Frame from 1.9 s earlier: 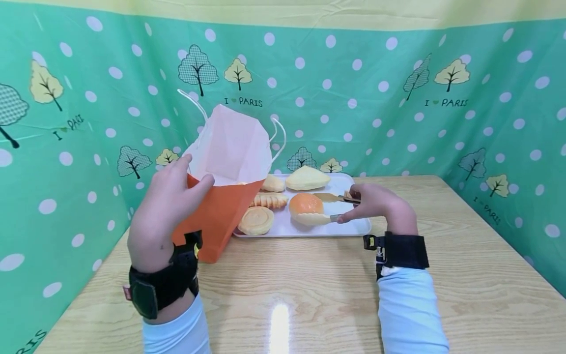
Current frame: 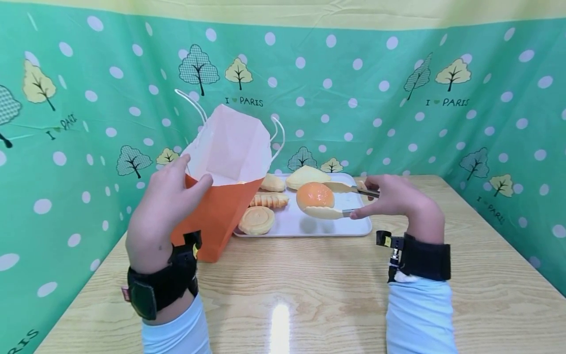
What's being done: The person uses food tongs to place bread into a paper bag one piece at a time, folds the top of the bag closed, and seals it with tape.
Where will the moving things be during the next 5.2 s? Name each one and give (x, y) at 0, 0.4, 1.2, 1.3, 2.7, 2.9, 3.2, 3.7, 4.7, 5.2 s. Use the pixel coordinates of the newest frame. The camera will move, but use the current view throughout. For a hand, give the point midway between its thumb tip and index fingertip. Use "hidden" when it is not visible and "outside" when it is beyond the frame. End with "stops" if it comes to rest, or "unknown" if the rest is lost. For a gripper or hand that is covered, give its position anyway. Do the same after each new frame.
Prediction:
cream-tipped food tongs: (348, 202) (348, 202) (348, 202) (348, 202) (347, 203) (347, 203) (347, 204) (347, 204) (347, 201) (345, 185)
round sesame burger bun: (315, 199) (315, 199) (315, 200) (315, 200) (314, 201) (314, 202) (314, 202) (315, 203) (314, 199) (308, 176)
right hand: (357, 207) (357, 207) (357, 207) (358, 208) (357, 210) (357, 210) (357, 210) (358, 210) (356, 207) (353, 188)

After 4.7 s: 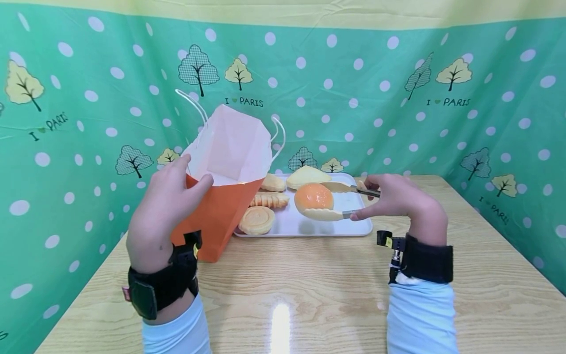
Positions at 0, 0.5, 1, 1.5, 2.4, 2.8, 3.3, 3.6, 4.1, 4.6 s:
cream-tipped food tongs: (347, 202) (345, 185) (347, 175) (345, 159) (302, 149) (271, 163) (269, 171) (269, 173) stops
round sesame burger bun: (314, 200) (308, 176) (307, 162) (304, 138) (260, 120) (234, 135) (234, 149) (235, 150) (234, 153) (254, 171)
right hand: (356, 208) (353, 189) (355, 183) (353, 169) (306, 163) (277, 178) (275, 184) (276, 184) (277, 185) (278, 192)

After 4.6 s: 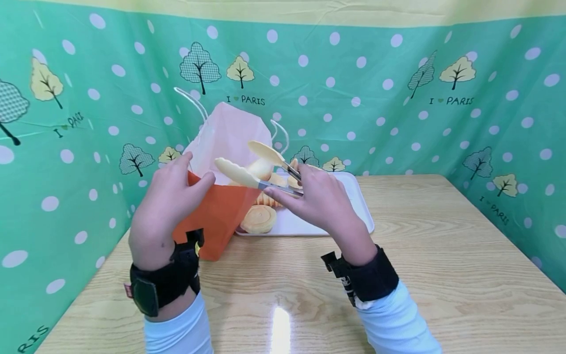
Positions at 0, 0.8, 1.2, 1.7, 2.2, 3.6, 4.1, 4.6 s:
orange paper bag: (223, 188) (215, 188) (202, 187) (195, 187) (190, 187) hidden (187, 187) (185, 188)
cream-tipped food tongs: (272, 175) (271, 173) (281, 165) (319, 152) (329, 156) (328, 169) (340, 176) (338, 184)
round sesame burger bun: (256, 170) (250, 168) (224, 170) (215, 164) (197, 160) hidden hidden hidden
left hand: (192, 159) (180, 160) (155, 159) (139, 159) (123, 168) unknown
right hand: (281, 191) (278, 184) (289, 179) (326, 168) (336, 170) (337, 182) (346, 185) (352, 183)

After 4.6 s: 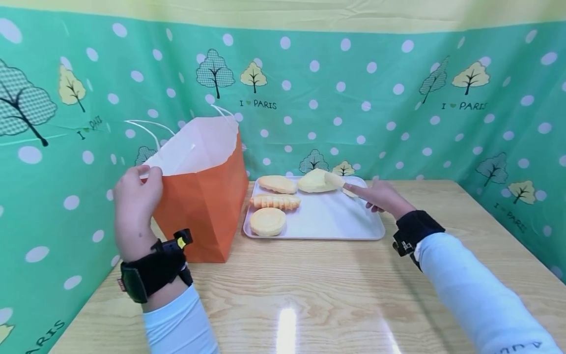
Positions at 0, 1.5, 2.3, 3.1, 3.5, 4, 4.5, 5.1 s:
orange paper bag: (200, 187) (197, 187) (196, 187) (196, 188) (197, 187) (200, 187) (211, 187) (223, 186)
cream-tipped food tongs: (348, 187) (354, 219) (351, 218) (353, 215) (350, 213) (355, 210) (363, 194) (363, 168)
triangular bread: (317, 181) (321, 209) (317, 208) (315, 205) (316, 204) (320, 201) (325, 188) (313, 164)
left hand: (140, 166) (139, 165) (139, 167) (139, 167) (140, 166) (147, 163) (171, 159) (189, 162)
right hand: (362, 186) (363, 227) (356, 230) (359, 225) (353, 223) (360, 220) (370, 207) (372, 179)

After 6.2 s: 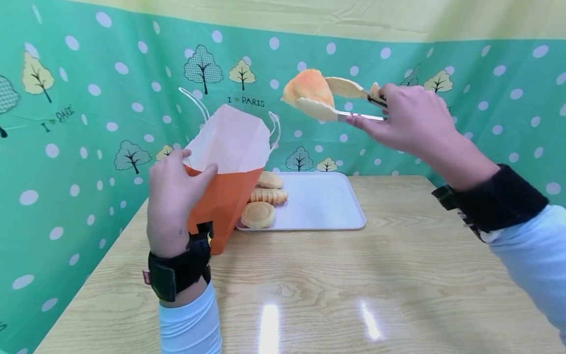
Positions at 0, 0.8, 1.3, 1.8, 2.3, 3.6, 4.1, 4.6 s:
cream-tipped food tongs: (353, 105) (319, 109) (305, 120) (292, 128) (282, 136) (270, 141) (261, 148) (255, 152)
triangular bread: (308, 90) (274, 98) (261, 112) (250, 121) (241, 131) (231, 138) (224, 142) (219, 146)
right hand: (370, 117) (334, 120) (318, 131) (303, 139) (294, 145) (281, 153) (272, 159) (265, 163)

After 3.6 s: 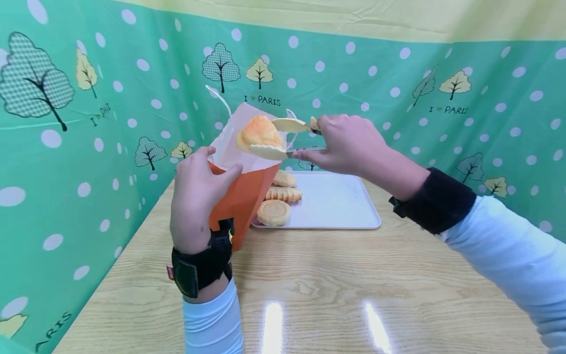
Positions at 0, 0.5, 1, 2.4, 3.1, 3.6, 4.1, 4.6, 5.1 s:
cream-tipped food tongs: (299, 140) (288, 146) (281, 150) (281, 148) (276, 149) (277, 153) stops
triangular bread: (260, 136) (251, 140) (246, 144) (247, 142) (242, 143) (244, 148) stops
right hand: (310, 151) (298, 158) (291, 162) (291, 158) (284, 159) (285, 163) stops

